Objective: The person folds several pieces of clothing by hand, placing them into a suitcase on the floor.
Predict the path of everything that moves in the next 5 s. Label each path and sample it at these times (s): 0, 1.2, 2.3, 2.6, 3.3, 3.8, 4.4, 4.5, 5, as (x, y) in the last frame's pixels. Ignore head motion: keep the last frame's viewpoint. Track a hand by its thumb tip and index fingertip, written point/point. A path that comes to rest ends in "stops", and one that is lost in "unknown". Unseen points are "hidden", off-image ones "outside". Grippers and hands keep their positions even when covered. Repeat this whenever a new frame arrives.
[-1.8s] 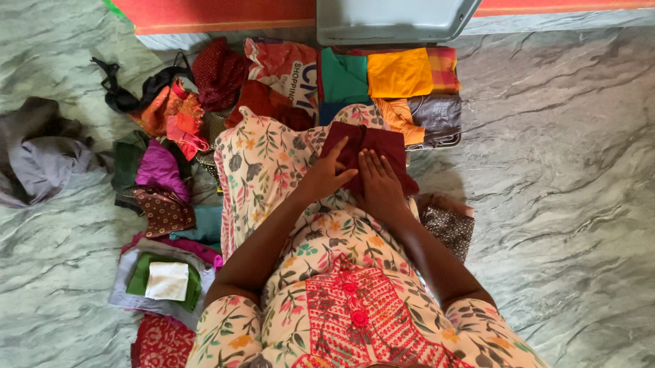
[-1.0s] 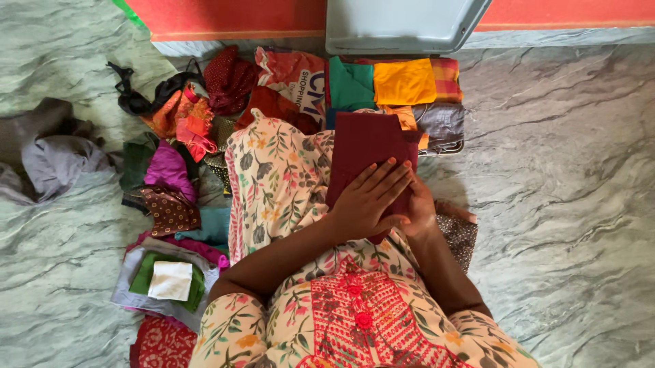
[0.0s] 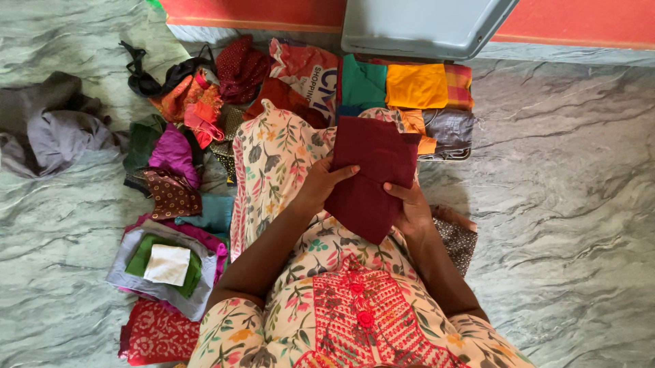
plain maroon cloth: (370, 177) (368, 183) (437, 158) (431, 142) (389, 136) (406, 137) (406, 132) (423, 135) (429, 130)
left hand: (356, 168)/(358, 158) (348, 159)/(344, 142) (354, 134)/(353, 118) (357, 121)/(352, 111) (361, 124)/(353, 114) (365, 124)/(357, 113) (370, 125)/(363, 114) stops
right hand: (385, 185)/(386, 160) (384, 186)/(381, 167) (444, 163)/(445, 153) (427, 150)/(435, 139) (382, 153)/(380, 134) (398, 155)/(399, 137) (401, 151)/(405, 139) (422, 145)/(424, 137) (434, 144)/(432, 137)

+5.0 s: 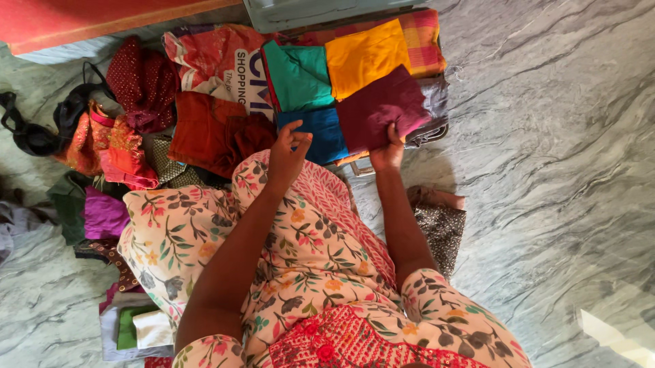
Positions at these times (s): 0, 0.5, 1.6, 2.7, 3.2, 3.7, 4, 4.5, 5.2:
plain maroon cloth: (382, 110) (389, 114) (374, 123) stops
left hand: (310, 137)/(302, 123) (308, 139)/(300, 125) (334, 169)/(330, 142) (328, 141)/(323, 131) (217, 241)/(195, 220) (189, 295)/(171, 288) (192, 307)/(179, 308) (206, 298)/(187, 302) (207, 286)/(194, 287)
right hand: (392, 122)/(388, 113) (395, 127)/(393, 117) (352, 128)/(379, 101) (354, 127)/(361, 112) (282, 184)/(281, 160) (152, 326)/(123, 302) (177, 310)/(152, 289) (177, 307)/(153, 287) (173, 302)/(154, 279)

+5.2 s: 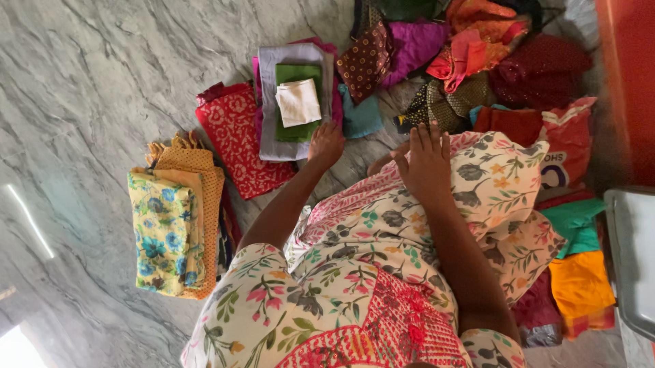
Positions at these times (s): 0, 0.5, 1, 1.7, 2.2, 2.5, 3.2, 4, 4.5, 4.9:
brown cloth with gold circle pattern: (365, 61) (365, 61) (365, 61) (359, 47) (408, 48) (463, 129) (481, 182) (516, 262) (464, 227) (459, 218)
left hand: (345, 139)/(340, 124) (389, 116)/(386, 102) (395, 78)/(390, 53) (358, 42)/(360, 39) (366, 49)/(389, 48) (419, 128)/(438, 121) (477, 198)/(483, 191) (449, 156)/(466, 143) (391, 138)/(400, 137) (407, 136)/(409, 130)
right hand: (395, 153)/(415, 129) (409, 142)/(424, 126) (418, 134)/(428, 125) (417, 125)/(424, 125) (429, 123)/(442, 105) (458, 148)/(457, 121) (498, 206)/(484, 181) (625, 318)/(648, 311) (535, 296)/(567, 290) (515, 282)/(549, 271)

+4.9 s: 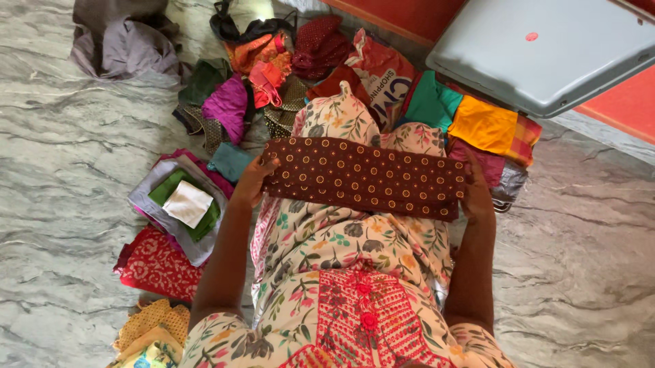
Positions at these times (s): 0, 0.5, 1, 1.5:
left hand: (274, 160)/(276, 156) (283, 162)/(267, 138) (313, 173)/(304, 147) (347, 194)/(356, 164)
right hand: (453, 181)/(465, 152) (461, 181)/(466, 157) (456, 181)/(454, 167) (476, 179)/(473, 172)

